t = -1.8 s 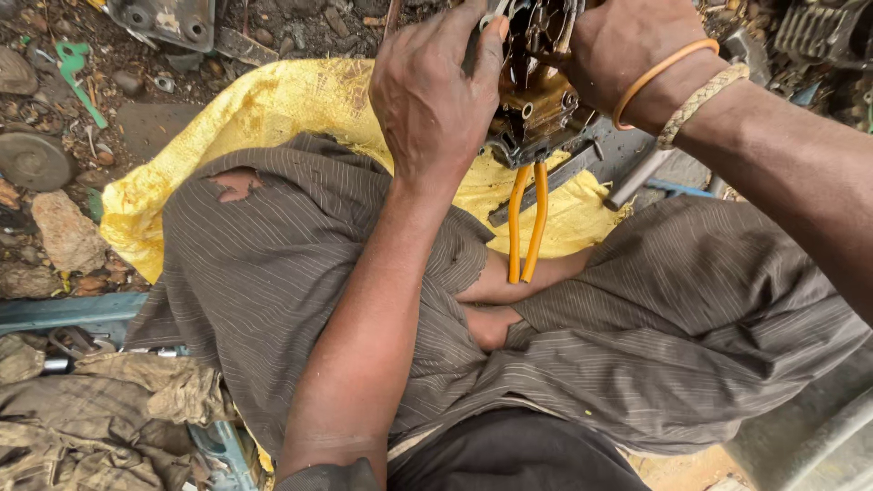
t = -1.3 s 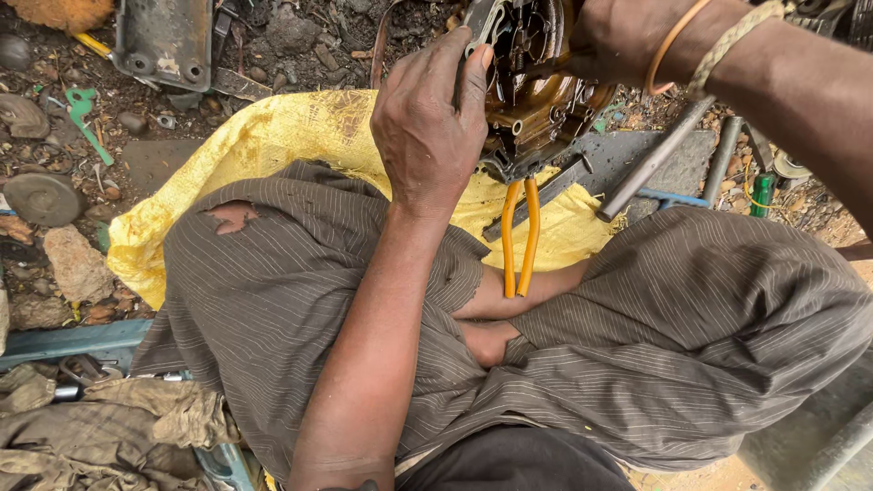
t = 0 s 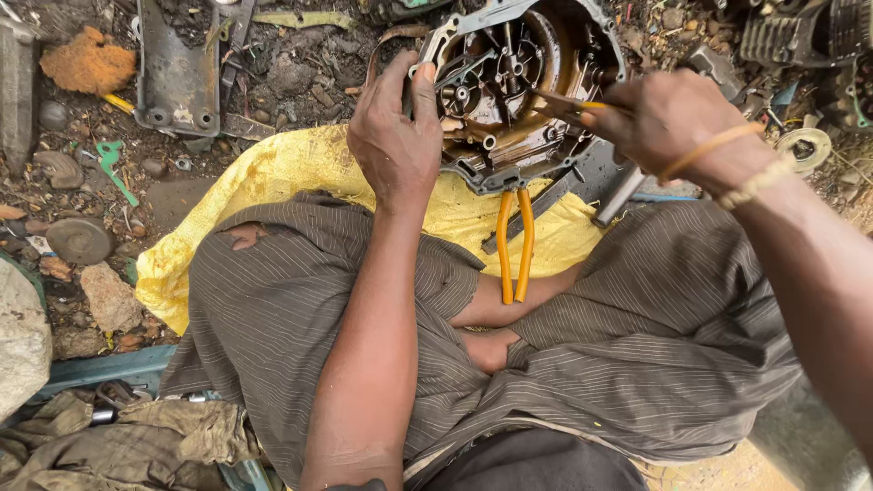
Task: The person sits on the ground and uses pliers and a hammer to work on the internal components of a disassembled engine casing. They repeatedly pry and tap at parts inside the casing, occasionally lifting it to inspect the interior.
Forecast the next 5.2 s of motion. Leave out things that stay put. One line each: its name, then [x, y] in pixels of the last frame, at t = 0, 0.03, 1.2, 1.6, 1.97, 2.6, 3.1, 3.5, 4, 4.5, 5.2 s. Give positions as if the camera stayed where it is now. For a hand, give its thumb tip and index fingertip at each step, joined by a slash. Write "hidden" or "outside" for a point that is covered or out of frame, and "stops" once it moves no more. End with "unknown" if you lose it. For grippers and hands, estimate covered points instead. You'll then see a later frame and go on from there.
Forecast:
oily metal engine casing: [521, 89] [523, 88] [514, 68] [520, 76] [521, 82] [527, 88] [517, 79] [512, 89] [500, 80] [505, 79] [511, 79]
orange-handled combination pliers: [516, 225] [516, 225] [603, 244] [572, 171] [573, 161] [544, 155] [557, 293] [520, 282] [528, 288] [517, 290] [507, 288]
left hand: [424, 67]/[409, 56] [423, 67]/[407, 56] [424, 83]/[388, 41] [422, 91]/[393, 44] [428, 96]/[404, 46] [455, 76]/[414, 44] [433, 82]/[409, 39] [417, 82]/[406, 31] [400, 85]/[384, 31] [420, 75]/[387, 33] [442, 64]/[385, 56]
right hand: [590, 113]/[605, 123] [611, 115]/[624, 127] [604, 277]/[584, 234] [584, 172]/[558, 171] [589, 156]/[572, 164] [548, 182]/[570, 187] [562, 304]/[548, 310] [512, 278]/[490, 283] [512, 289]/[500, 263] [496, 281]/[485, 266] [487, 282]/[478, 258]

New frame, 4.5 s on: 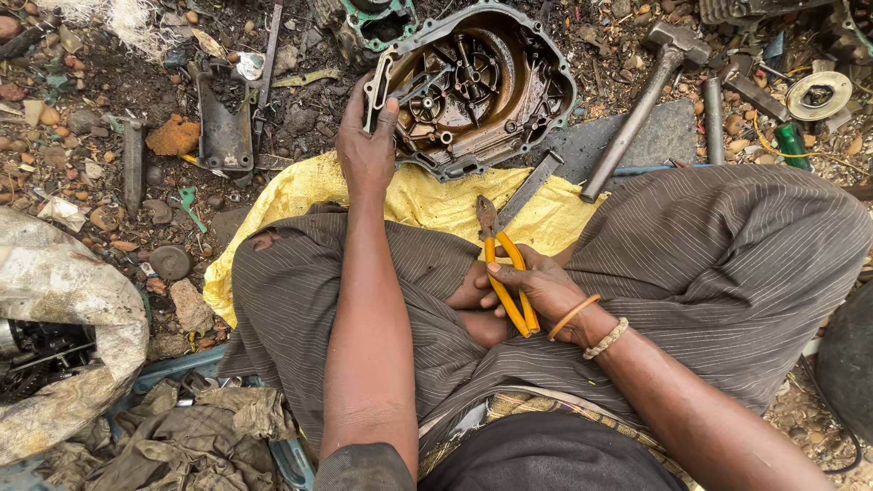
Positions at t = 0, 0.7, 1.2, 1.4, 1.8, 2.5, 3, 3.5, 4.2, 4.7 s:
oily metal engine casing: [473, 90] [482, 88] [490, 94] [484, 30] [454, 54] [500, 65] [487, 60] [460, 50] [500, 63] [481, 76]
orange-handled combination pliers: [505, 266] [497, 266] [467, 267] stops
metal-handled hammer: [644, 102] [644, 102] [644, 102] [644, 102] [648, 100] [801, 99] [638, 38] [637, 114] [624, 132] [624, 132]
left hand: [398, 100]/[373, 76] [416, 89]/[377, 95] [428, 147]/[398, 101] [426, 117]/[399, 57] [382, 132]/[373, 63] [440, 158]/[480, 121] [442, 158]/[465, 108] [404, 95]/[373, 57] [439, 69]/[401, 56] [372, 72]/[368, 56]
right hand: [492, 265]/[489, 258] [486, 269]/[483, 253] [533, 219]/[536, 197] [615, 110]/[628, 102] [607, 139]/[662, 94] [752, 90]/[837, 11] [613, 108]/[625, 90] [611, 142]/[629, 124] [531, 137]/[537, 123] [513, 138]/[549, 141]

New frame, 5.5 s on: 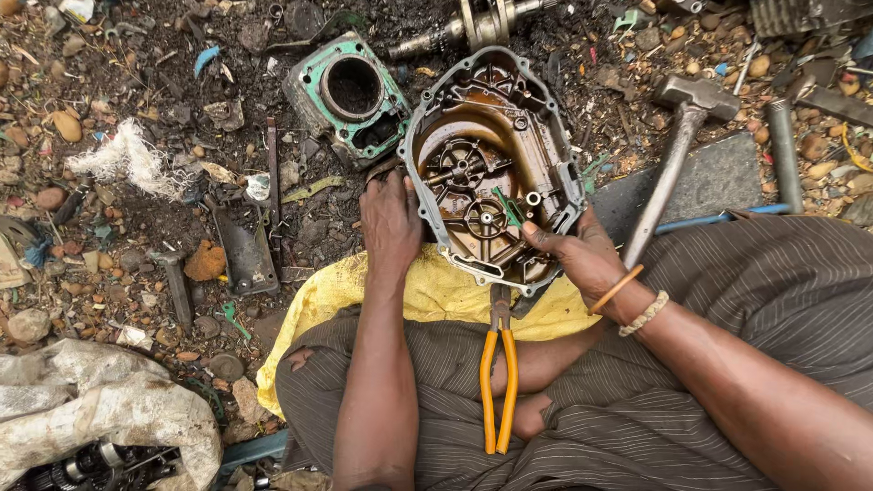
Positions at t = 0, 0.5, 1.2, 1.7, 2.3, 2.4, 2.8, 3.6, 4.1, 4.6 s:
oily metal engine casing: [491, 170] [480, 181] [491, 185] [496, 171] [456, 173] [463, 146] [464, 125] stops
flat steel chisel: [529, 300] [529, 300] [529, 300] [529, 300] [529, 300] [529, 300] [529, 300] [536, 311] [543, 280] [546, 298]
dirty khaki rag: outside outside outside outside outside outside outside outside [277, 485] [277, 485]
left hand: [409, 182]/[406, 195] [387, 198]/[375, 195] [365, 203]/[373, 206] [380, 192]/[401, 206] [389, 179]/[371, 186] [399, 191]/[370, 192] [190, 432]/[143, 435] outside [350, 403]/[320, 379] [542, 306]/[498, 241]
right hand: [524, 229]/[541, 202] [527, 266]/[558, 211] [543, 263]/[562, 200] [542, 252]/[572, 198] [527, 213]/[565, 131] [546, 187]/[599, 91] unknown

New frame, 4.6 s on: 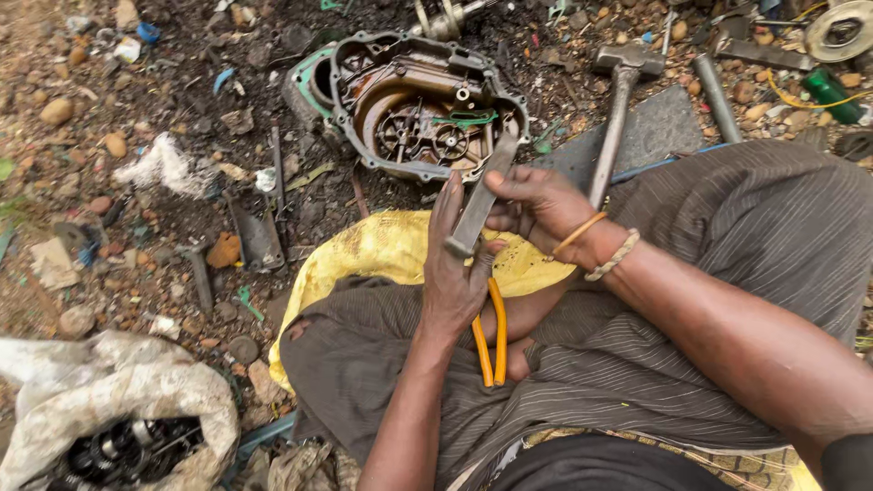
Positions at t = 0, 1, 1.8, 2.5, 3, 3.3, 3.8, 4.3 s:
metal-handled hammer: [614, 125] [631, 125] [491, 143] [541, 110] [586, 179] [618, 207] [647, 190] [632, 188]
flat steel chisel: [482, 195] [355, 112] [370, 127] [375, 110] [378, 104] [441, 122] [411, 126] [405, 127]
left hand: [505, 238]/[458, 181] [401, 117]/[391, 105] [414, 117]/[396, 105] [414, 113]/[413, 93] [442, 104]/[419, 94] [509, 121]/[509, 107] [484, 112]/[499, 97] [478, 104]/[493, 87]
right hand: [495, 174]/[486, 184] [613, 125]/[634, 110] [480, 194]/[487, 132] [514, 161]/[530, 100] [566, 215]/[573, 174] [598, 238]/[608, 192] [622, 223]/[627, 188] [604, 221]/[609, 188]

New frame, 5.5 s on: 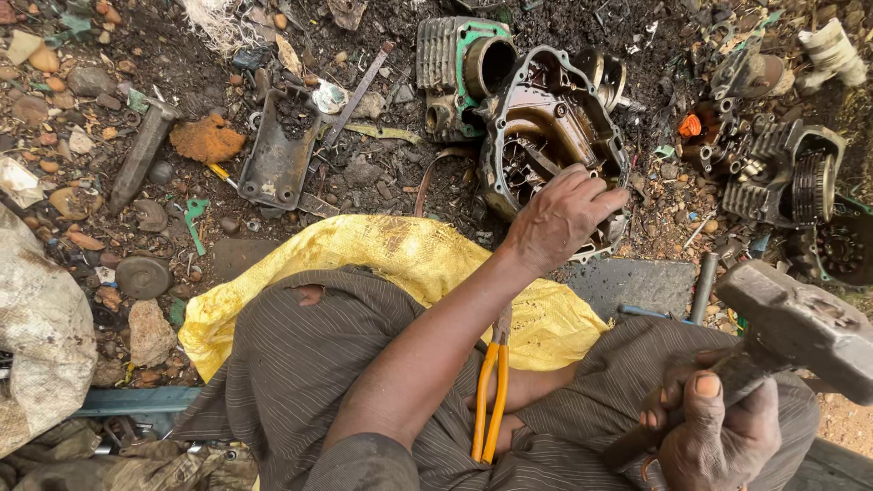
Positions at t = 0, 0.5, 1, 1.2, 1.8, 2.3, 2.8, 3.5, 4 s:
metal-handled hammer: [743, 368] [752, 429] [747, 368] [742, 369] [661, 301] [749, 354] [626, 285] [778, 362] [639, 291]
left hand: [601, 198]/[619, 193] [590, 184]/[619, 172] [603, 197]/[628, 196] [589, 188]/[621, 182] [585, 181]/[620, 178] [594, 192]/[635, 183] [601, 175]/[604, 167] [610, 194]/[620, 165] [612, 181]/[614, 167]
right hand: [711, 373]/[705, 368] [782, 401]/[733, 389] [706, 369]/[706, 372] [703, 366]/[699, 378] [626, 300]/[634, 306] [713, 353]/[714, 359] [617, 292]/[625, 287] [751, 365]/[737, 377] [620, 303]/[626, 312]

